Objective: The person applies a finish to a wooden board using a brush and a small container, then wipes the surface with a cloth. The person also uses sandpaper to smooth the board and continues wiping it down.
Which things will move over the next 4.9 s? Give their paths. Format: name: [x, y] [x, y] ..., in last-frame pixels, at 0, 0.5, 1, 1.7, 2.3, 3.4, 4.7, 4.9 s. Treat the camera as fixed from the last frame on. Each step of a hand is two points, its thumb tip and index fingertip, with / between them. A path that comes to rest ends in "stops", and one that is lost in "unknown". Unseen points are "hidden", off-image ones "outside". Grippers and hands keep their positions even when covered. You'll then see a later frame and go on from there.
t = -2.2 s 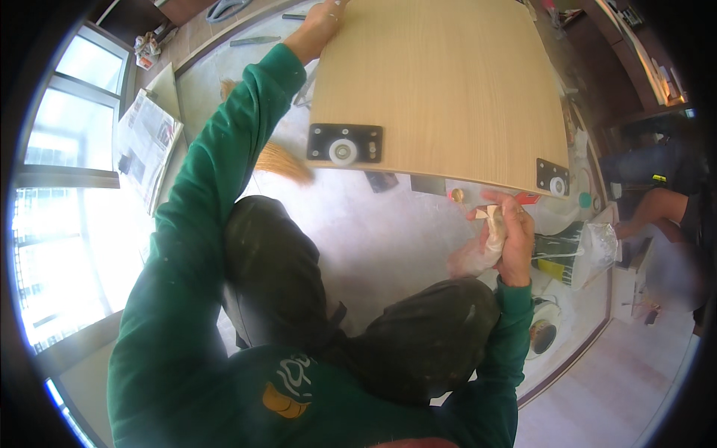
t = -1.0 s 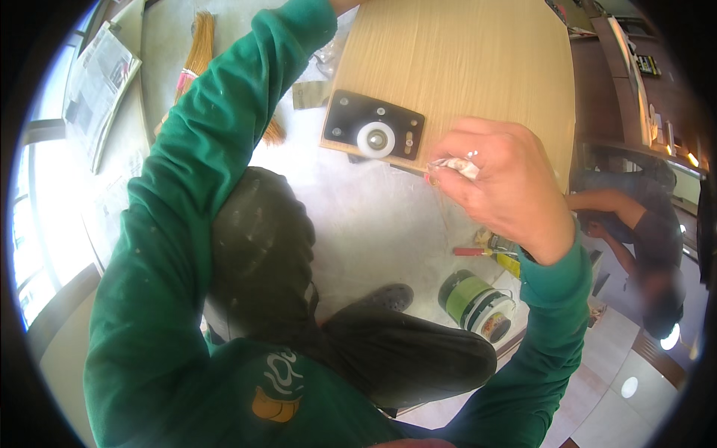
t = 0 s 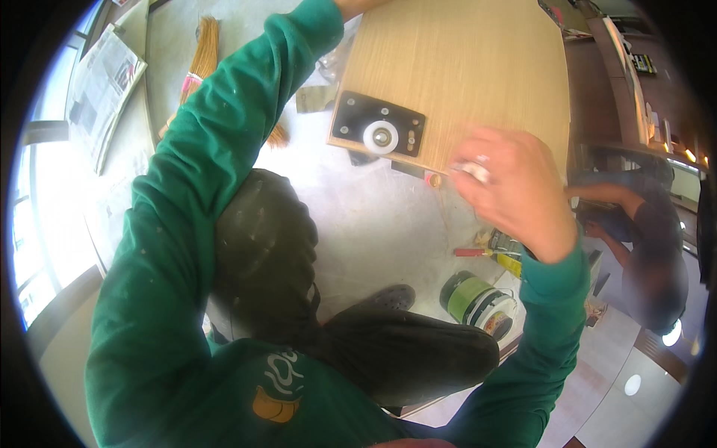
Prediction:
wooden board with corner hardware: [465, 78] [480, 67] [480, 67] [472, 54] [485, 58] [509, 74] stops
stained cloth rag: [473, 171] [456, 265] [433, 284] [432, 253] [541, 224] [552, 318] [439, 257] [443, 224]
worn dark folded sandpaper: [361, 158] [361, 158] [361, 158] [361, 158] [361, 158] [363, 153] [523, 207] [537, 149]
left hand: outside outside [320, 4]/[322, 12] outside outside [346, 150]/[365, 143] [416, 183]/[438, 148] [384, 125]/[412, 93]
right hand: [466, 173]/[467, 165] [448, 240]/[444, 238] [425, 225]/[404, 227] [511, 214]/[483, 189] [577, 179]/[564, 179] [593, 277]/[586, 255] [442, 186]/[411, 175] [435, 209]/[460, 154]

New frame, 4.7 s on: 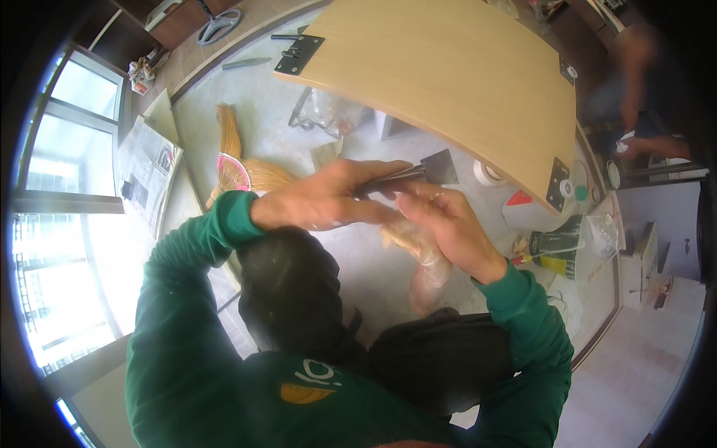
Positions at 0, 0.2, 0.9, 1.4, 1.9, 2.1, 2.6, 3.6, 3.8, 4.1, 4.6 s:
wooden board with corner hardware: [454, 73] [454, 73] [454, 73] [454, 73] [454, 73] [454, 73] [454, 73] [454, 73] [437, 46] [446, 50] [441, 56]
stained cloth rag: [423, 260] [431, 232] [476, 285] [482, 284] [464, 269] [448, 255] [382, 141] [265, 95] [297, 84] [303, 85] [286, 75]
worn dark folded sandpaper: [392, 179] [358, 134] [395, 117] [408, 112] [445, 132] [354, 91] [348, 218] [338, 112] [374, 122] [306, 100] [302, 95]
left hand: [385, 200]/[406, 166] [347, 162]/[366, 129] [364, 125]/[409, 114] [363, 122]/[413, 113] [393, 142]/[437, 129] [325, 125]/[345, 104] [367, 188]/[380, 202] [257, 79]/[285, 77] [289, 52]/[313, 69] [294, 54]/[317, 74] [285, 60]/[309, 72]
right hand: [401, 196]/[384, 196] [416, 219]/[433, 165] [455, 282]/[463, 252] [461, 290]/[470, 265] [439, 278]/[447, 260] [434, 239]/[438, 235] [412, 114]/[376, 116] [396, 126]/[356, 85] [417, 138]/[386, 90] [361, 109]/[333, 68] [361, 117]/[337, 77]

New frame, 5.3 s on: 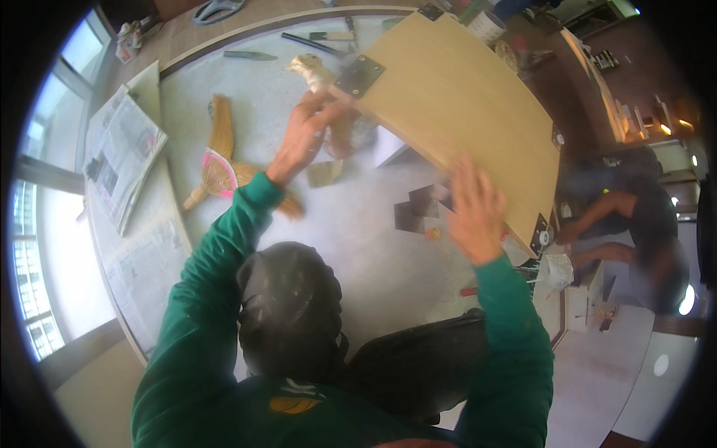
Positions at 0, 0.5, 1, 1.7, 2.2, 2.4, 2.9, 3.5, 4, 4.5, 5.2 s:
wooden board with corner hardware: [465, 118] [458, 102] [477, 102] [463, 110] [465, 115] stops
stained cloth rag: [327, 101] [328, 100] [334, 77] [324, 91] [316, 91] [285, 98] [290, 129] [299, 147] [342, 184] [282, 200] [266, 201]
worn dark folded sandpaper: [446, 190] [445, 176] [384, 117] [422, 167] [431, 180] [506, 239] [456, 197] [520, 267] [460, 189] [420, 159] [377, 132]
left hand: [345, 100]/[347, 101] [371, 106]/[361, 102] [357, 80]/[353, 72] [333, 77]/[339, 91] [316, 81]/[321, 76] [281, 99]/[276, 79] [282, 111]/[293, 102] [295, 130]/[304, 114] [336, 178]/[338, 166] [280, 190]/[285, 184] [247, 177]/[257, 178]
right hand: [455, 203]/[459, 161] [452, 192]/[460, 152] [398, 128]/[395, 85] [434, 172]/[429, 134] [448, 188]/[442, 154] [508, 249]/[516, 219] [457, 207]/[461, 172] [520, 274]/[533, 245] [473, 206]/[473, 171] [438, 173]/[430, 137] [407, 147]/[388, 108]

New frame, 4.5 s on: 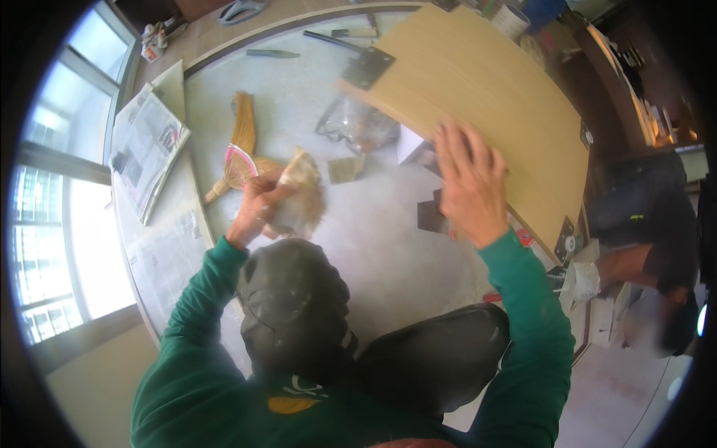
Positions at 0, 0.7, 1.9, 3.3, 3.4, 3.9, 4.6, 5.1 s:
stained cloth rag: [297, 196] [280, 196] [356, 114] [250, 158] [246, 154] [447, 163] [455, 242] [492, 247]
worn dark folded sandpaper: [432, 155] [403, 132] [487, 211] [378, 197] stops
left hand: [294, 186]/[300, 180] [261, 173]/[273, 174] [348, 107]/[345, 94] [245, 119]/[265, 117] [235, 99]/[263, 113] [440, 120]/[451, 97] [446, 141]/[456, 111] [288, 286]/[298, 240]
right hand: [454, 170]/[444, 131] [422, 143]/[399, 102] [483, 230]/[502, 188] [385, 219]/[392, 189] [390, 223]/[399, 195] [466, 170]/[472, 109] [464, 175]/[445, 165] [510, 157]/[493, 160]

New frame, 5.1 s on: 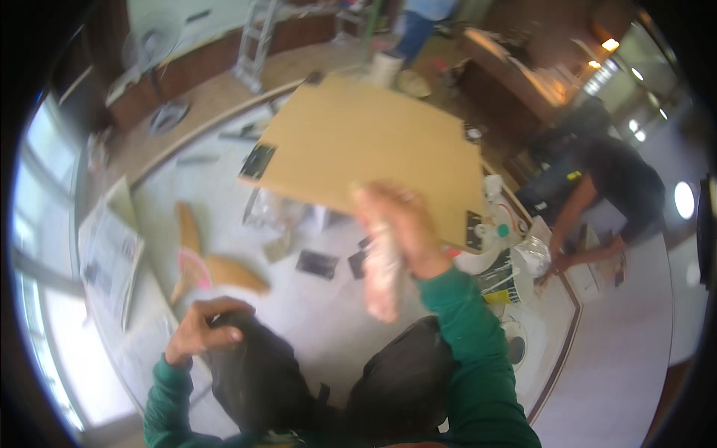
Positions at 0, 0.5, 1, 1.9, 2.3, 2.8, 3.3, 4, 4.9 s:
wooden board with corner hardware: [375, 151] [375, 151] [371, 135] [363, 136] [357, 133] [357, 132] [352, 135] [393, 203] [393, 203]
stained cloth rag: [381, 263] [321, 202] [292, 180] [270, 176] [268, 176] [280, 177] [276, 180] [265, 196] [304, 237]
left hand: [242, 341]/[245, 308] [221, 253]/[224, 243] [272, 205]/[259, 171] [274, 213]/[260, 171] [271, 214]/[259, 174] [273, 217]/[259, 172] [273, 216]/[255, 171] [270, 154]/[289, 148] [308, 231]/[311, 211]
right hand: [365, 191]/[358, 199] [289, 171]/[292, 165] [269, 169]/[277, 165] [261, 171]/[270, 163] [257, 168]/[266, 162] [270, 169]/[279, 163] [263, 168]/[273, 162] [245, 124]/[244, 139] [417, 285]/[401, 291]

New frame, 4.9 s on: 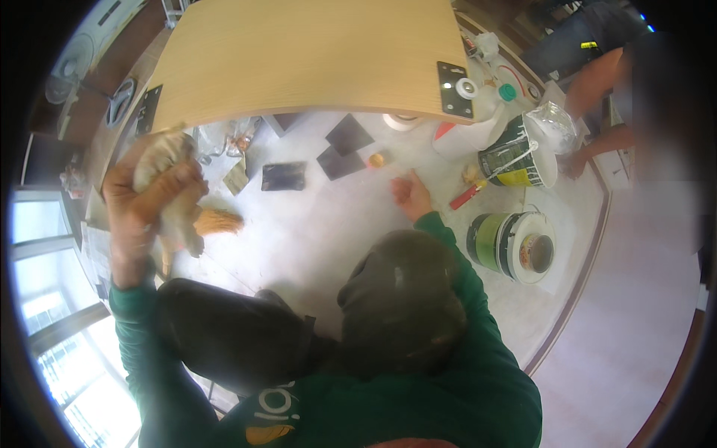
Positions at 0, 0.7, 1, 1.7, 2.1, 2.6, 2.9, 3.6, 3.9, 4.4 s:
wooden board with corner hardware: [314, 58] [314, 58] [314, 58] [314, 58] [314, 58] [314, 58] [314, 58] [314, 58] [314, 58] [275, 37]
stained cloth rag: [170, 185] [266, 154] [277, 144] [191, 156] [202, 160] [205, 223] [258, 226] [271, 218] stops
worn dark folded sandpaper: [283, 176] [283, 176] [283, 176] [283, 176] [283, 176] [283, 176] [283, 176] [292, 178] [229, 183] [169, 144]
thin wooden brush stick: [416, 178] [415, 175] [421, 177] [426, 175] [403, 163] [422, 166] [432, 181] [499, 188] [326, 81] [347, 70]
left hand: [183, 170]/[186, 141] [321, 166]/[344, 98] [350, 166]/[379, 104] [218, 154]/[200, 104] [216, 164]/[194, 115] [229, 198]/[231, 184] [277, 194]/[276, 190] [285, 188]/[288, 164] [223, 190]/[232, 171] [177, 166]/[176, 125]
right hand: [413, 168]/[396, 178] [422, 173]/[412, 168] [427, 172]/[419, 169] [416, 168]/[413, 165] [392, 162]/[392, 161] [414, 159]/[410, 158] [442, 171]/[430, 173] [521, 182]/[507, 181] [305, 104]/[296, 73] [323, 105]/[322, 60]

